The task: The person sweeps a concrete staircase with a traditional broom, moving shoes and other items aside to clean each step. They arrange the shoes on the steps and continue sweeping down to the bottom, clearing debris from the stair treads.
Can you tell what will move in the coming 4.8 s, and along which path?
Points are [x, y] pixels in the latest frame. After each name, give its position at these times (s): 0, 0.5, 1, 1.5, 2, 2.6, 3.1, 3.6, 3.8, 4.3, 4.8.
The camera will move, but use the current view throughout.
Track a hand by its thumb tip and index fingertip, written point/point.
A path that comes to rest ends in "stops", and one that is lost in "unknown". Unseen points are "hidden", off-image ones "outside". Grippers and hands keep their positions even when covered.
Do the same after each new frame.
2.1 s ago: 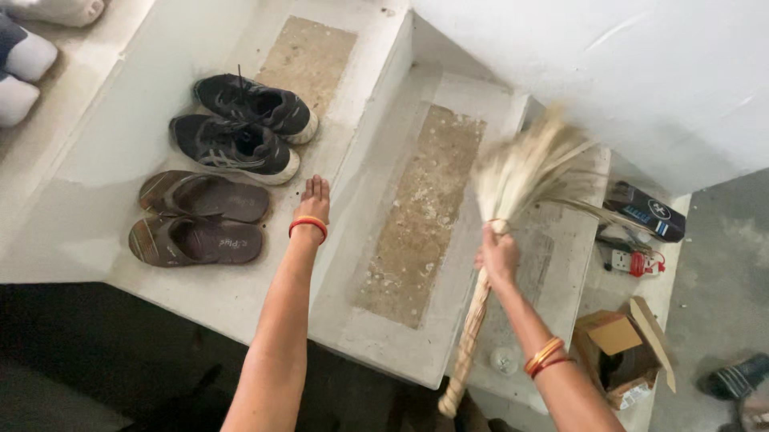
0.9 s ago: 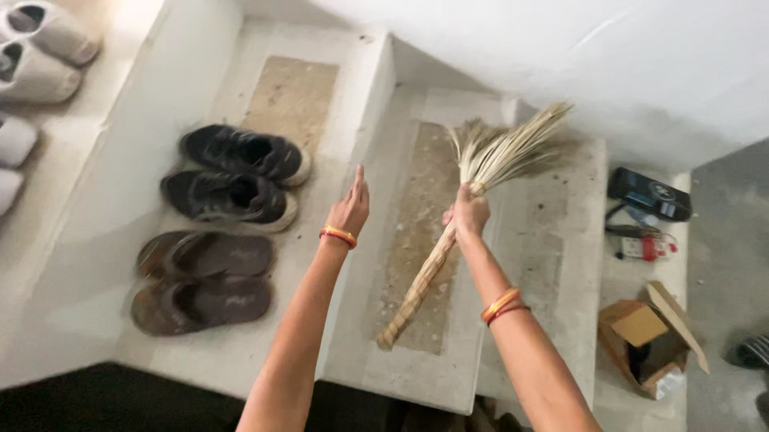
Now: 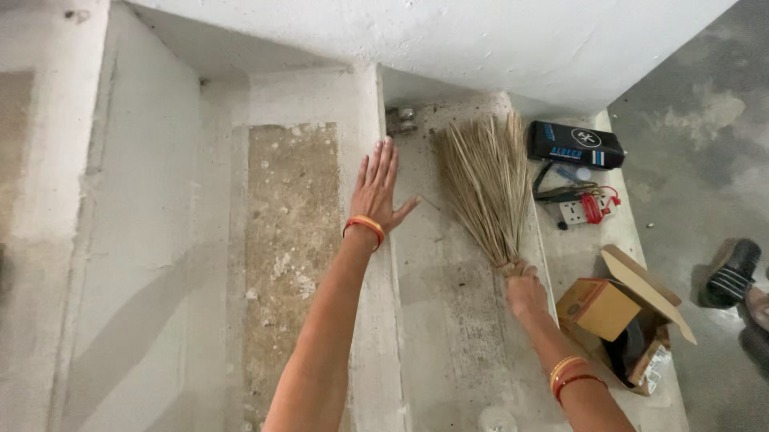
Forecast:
straw hand broom: [509, 262] [487, 225] stops
small shiny metal fitting: [400, 120] [400, 120] [435, 134] [443, 181] [75, 390] outside outside outside outside outside hidden
left hand: [421, 198]/[395, 144] [418, 162]/[384, 123] [416, 156]/[385, 117] [389, 181]/[340, 138] [44, 365]/outside outside outside outside outside outside [351, 307]/[326, 268]
right hand: [508, 283]/[523, 263] [427, 152]/[428, 133] [438, 155]/[443, 156] [454, 171]/[446, 175] [173, 321]/[165, 289] outside outside outside outside outside [363, 319]/[346, 276]

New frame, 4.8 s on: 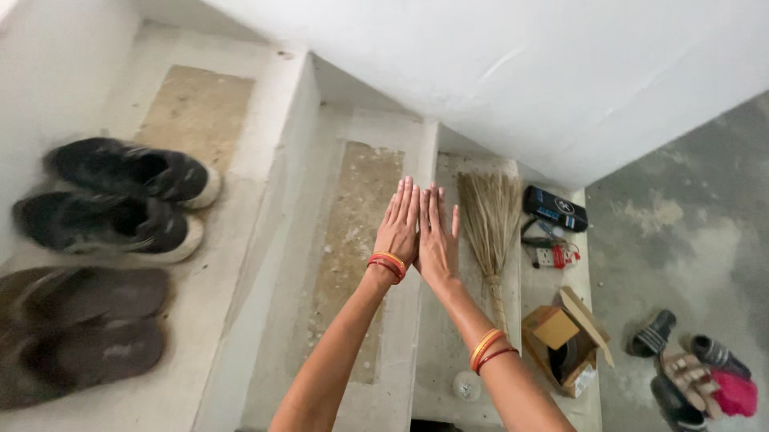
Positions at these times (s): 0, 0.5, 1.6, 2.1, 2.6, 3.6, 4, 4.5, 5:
straw hand broom: [491, 276] [491, 276] [452, 227] [476, 220] [455, 232] [486, 221] [495, 252] [497, 289] [520, 319]
left hand: [416, 220]/[413, 185] [467, 256]/[470, 222] [409, 234]/[414, 194] [408, 216]/[410, 203] [408, 216]/[412, 202] [411, 235]/[417, 200] [410, 240]/[416, 200] [424, 238]/[423, 207] [423, 256]/[418, 227]
right hand: [417, 235]/[426, 191] [479, 291]/[487, 259] [461, 231]/[463, 225] [470, 230]/[474, 224] [462, 236]/[463, 232] [481, 226]/[477, 231] [492, 253]/[490, 253] [491, 295]/[486, 302] [508, 322]/[516, 327]

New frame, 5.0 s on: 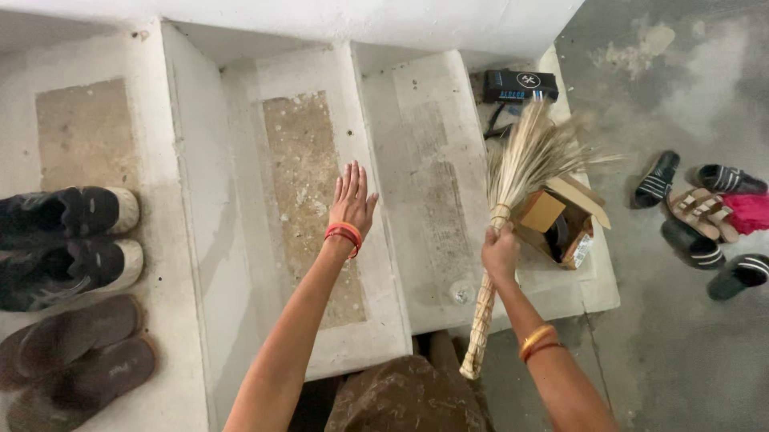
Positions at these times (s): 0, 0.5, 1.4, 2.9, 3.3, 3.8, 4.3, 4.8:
straw hand broom: [501, 215] [524, 238] [462, 183] [458, 178] [462, 191] [518, 271] [521, 225] [504, 244]
small round white jar: [463, 293] [463, 293] [463, 293] [463, 293] [436, 286] [451, 304] [450, 302] [442, 311]
left hand: [376, 194]/[361, 167] [386, 214]/[369, 185] [389, 177]/[374, 148] [462, 298]/[437, 254] [444, 296]/[424, 268] [456, 293]/[417, 290] [452, 285]/[416, 301] [440, 298]/[410, 314]
right hand: [488, 223]/[498, 225] [509, 274]/[512, 273] [456, 200]/[454, 211] [489, 194]/[487, 185] [486, 204]/[484, 192] [567, 265]/[553, 252] [572, 224]/[560, 218] [534, 246]/[528, 236]

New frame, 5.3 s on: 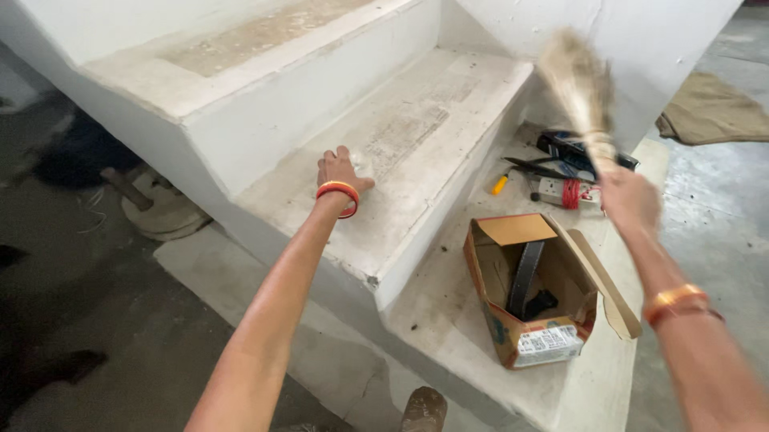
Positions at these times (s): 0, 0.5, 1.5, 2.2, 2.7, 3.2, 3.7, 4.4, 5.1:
straw hand broom: [597, 138] [674, 285] [658, 316] stops
small round white jar: [357, 166] [375, 147] [375, 147] [375, 147] [375, 147] [375, 147] hidden hidden hidden
brown cardboard box: [537, 288] [537, 288] [714, 224] [725, 238] [725, 238] [725, 238] [733, 239] outside [757, 244]
black belt: [526, 282] [526, 282] outside [764, 216] stops
left hand: [370, 181]/[343, 151] [461, 161]/[448, 116] [686, 181]/[716, 197] [567, 171]/[602, 199] [523, 201]/[541, 210] [594, 212]/[585, 224] [599, 264]/[609, 230] [612, 269]/[608, 241] [733, 276]/[718, 209]
right hand: [606, 177]/[604, 185] [656, 287]/[688, 287] outside [619, 254]/[648, 224] [578, 248]/[595, 222] [626, 238]/[658, 223] [702, 261]/outside outside [686, 307]/[687, 296]

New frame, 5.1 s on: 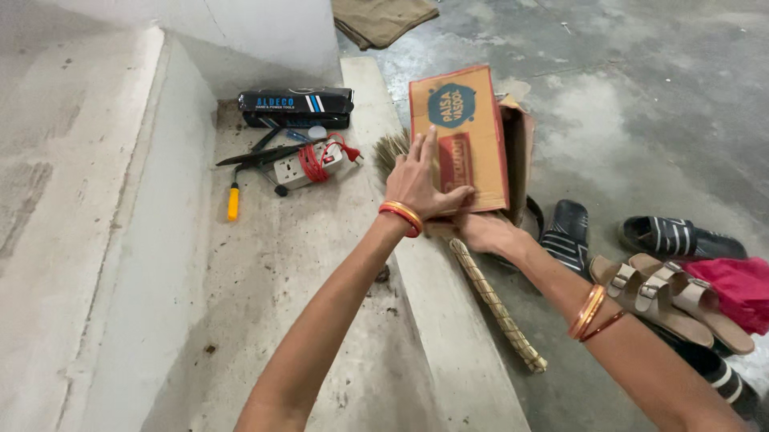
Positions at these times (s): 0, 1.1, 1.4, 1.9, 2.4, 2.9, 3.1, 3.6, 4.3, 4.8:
brown cardboard box: [466, 144] [497, 207] [491, 205] [486, 207] [488, 220] [488, 223] [489, 224] [490, 223] [510, 199] [491, 184]
left hand: [469, 190]/[424, 128] [422, 190]/[406, 155] [477, 231]/[445, 188] [483, 223]/[448, 182] [438, 213]/[448, 184] [446, 216]/[455, 184] [443, 220]/[450, 184] [438, 220]/[444, 185] [449, 196]/[393, 182] [425, 184]/[421, 187]
right hand: [458, 225]/[453, 213] [468, 262]/[463, 230] [469, 249]/[471, 248] [513, 184]/[525, 163] [548, 197]/[560, 199] [539, 211]/[558, 173] [544, 210]/[550, 180] [564, 190]/[566, 186] [584, 167]/[594, 171] [567, 184]/[578, 175]

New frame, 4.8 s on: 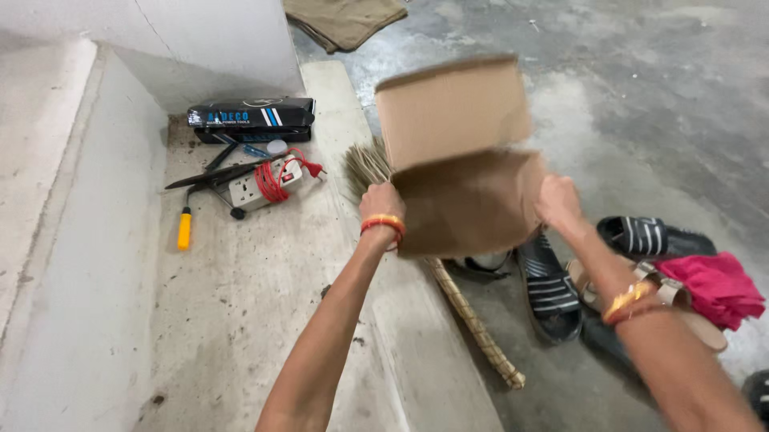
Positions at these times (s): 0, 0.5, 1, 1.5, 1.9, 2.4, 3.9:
brown cardboard box: [463, 192] [472, 171] [490, 144] [457, 231] [444, 232] [455, 236] [455, 236]
white power strip with red cord: [266, 182] [266, 182] [266, 182] [266, 182] [266, 182] [256, 177] [431, 254]
large scissors with black strap: [219, 176] [219, 176] [219, 176] [219, 176] [219, 176] [220, 164] [304, 153]
left hand: [393, 195]/[390, 198] [391, 181]/[386, 176] [390, 181]/[384, 162] [383, 214]/[382, 216] [346, 196]/[344, 194] [215, 184]/[202, 152] [278, 164]/[287, 176]
right hand: [542, 188]/[553, 179] [544, 179]/[561, 164] [540, 177]/[559, 168] [525, 213]/[536, 206] [505, 220]/[524, 217] [277, 202]/[260, 167] [443, 278]/[441, 230]

